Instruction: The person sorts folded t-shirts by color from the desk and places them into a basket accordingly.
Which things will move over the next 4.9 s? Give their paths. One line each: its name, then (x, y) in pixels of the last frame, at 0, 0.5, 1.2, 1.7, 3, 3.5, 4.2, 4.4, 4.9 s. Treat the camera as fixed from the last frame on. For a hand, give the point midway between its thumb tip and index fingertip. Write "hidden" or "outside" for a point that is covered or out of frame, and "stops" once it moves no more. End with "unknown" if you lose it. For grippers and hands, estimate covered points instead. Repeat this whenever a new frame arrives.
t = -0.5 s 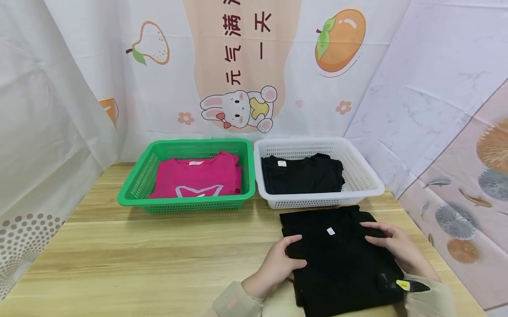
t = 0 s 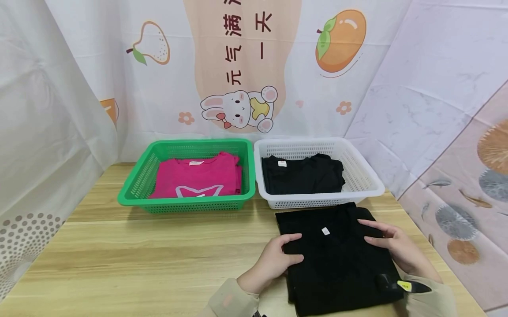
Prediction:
folded black t-shirt with white tag: (337, 260) (337, 261) (338, 259) (340, 257) (332, 232) (331, 215) (326, 190) (323, 182) (315, 172)
left hand: (303, 249) (305, 255) (310, 255) (315, 254) (293, 219) (288, 199) (283, 180) (278, 172) (272, 163)
right hand: (361, 230) (362, 232) (365, 233) (372, 234) (372, 210) (369, 196) (362, 169) (356, 164) (350, 154)

